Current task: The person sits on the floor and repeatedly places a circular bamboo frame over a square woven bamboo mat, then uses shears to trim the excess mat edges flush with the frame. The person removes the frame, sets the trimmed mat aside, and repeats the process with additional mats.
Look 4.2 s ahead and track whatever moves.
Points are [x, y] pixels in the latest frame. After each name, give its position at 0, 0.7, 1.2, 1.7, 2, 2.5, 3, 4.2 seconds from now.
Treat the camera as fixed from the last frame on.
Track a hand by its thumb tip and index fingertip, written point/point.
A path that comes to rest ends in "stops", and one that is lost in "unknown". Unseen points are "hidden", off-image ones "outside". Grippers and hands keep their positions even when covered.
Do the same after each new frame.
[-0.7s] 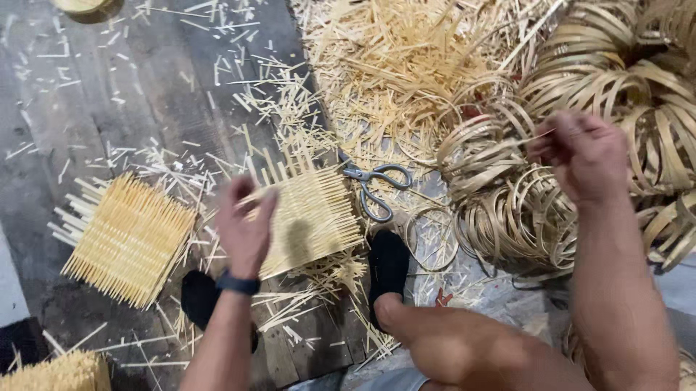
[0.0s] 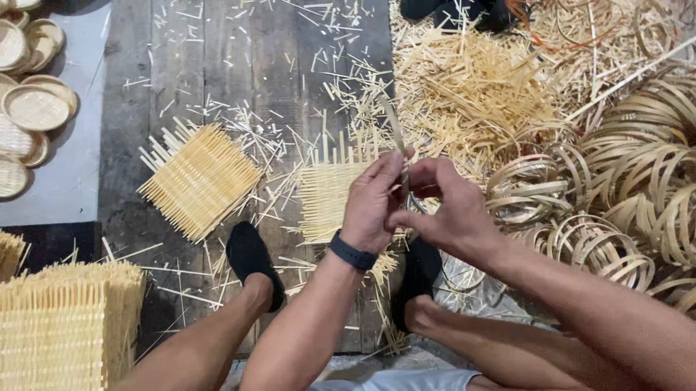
circular bamboo frame: [400, 154] [409, 226] [399, 218] [379, 195] [382, 197] [375, 195] [366, 187] [363, 195]
left hand: [385, 160]/[402, 154] [364, 129]/[373, 185] [344, 144]/[367, 179] [347, 151]/[348, 166] [341, 151]/[350, 170] [329, 154]/[329, 172] [320, 153]/[323, 173] [312, 168]/[321, 181]
right hand: [395, 217]/[413, 174] [377, 186]/[380, 175] [367, 186]/[377, 173] [428, 149]/[412, 169] [430, 149]/[410, 167] [427, 152]/[403, 168] [426, 170]/[420, 202] [414, 169]/[400, 181]

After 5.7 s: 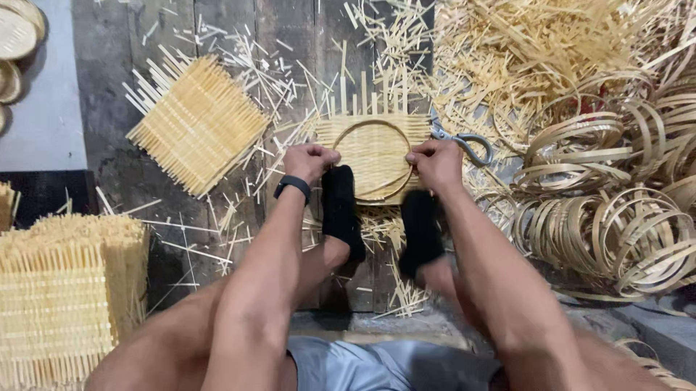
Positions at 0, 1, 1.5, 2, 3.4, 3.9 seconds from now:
circular bamboo frame: [371, 161] [383, 151] [376, 158] [364, 148] [388, 154] [388, 153]
square woven bamboo mat: [373, 157] [382, 115] [380, 130] [375, 115] [405, 121] [410, 120]
grey-handled metal shears: [454, 141] [454, 141] [454, 141] [454, 141] [442, 173] [447, 159]
left hand: [337, 155]/[330, 156] [378, 114]/[377, 112] [373, 119]/[371, 124] [374, 136]/[367, 122] [406, 170]/[386, 135] [397, 177]/[396, 135]
right hand: [412, 157]/[413, 154] [363, 189]/[362, 156] [384, 123]/[387, 124] [455, 95]/[448, 88] [443, 184]/[458, 182] [446, 175]/[468, 170]

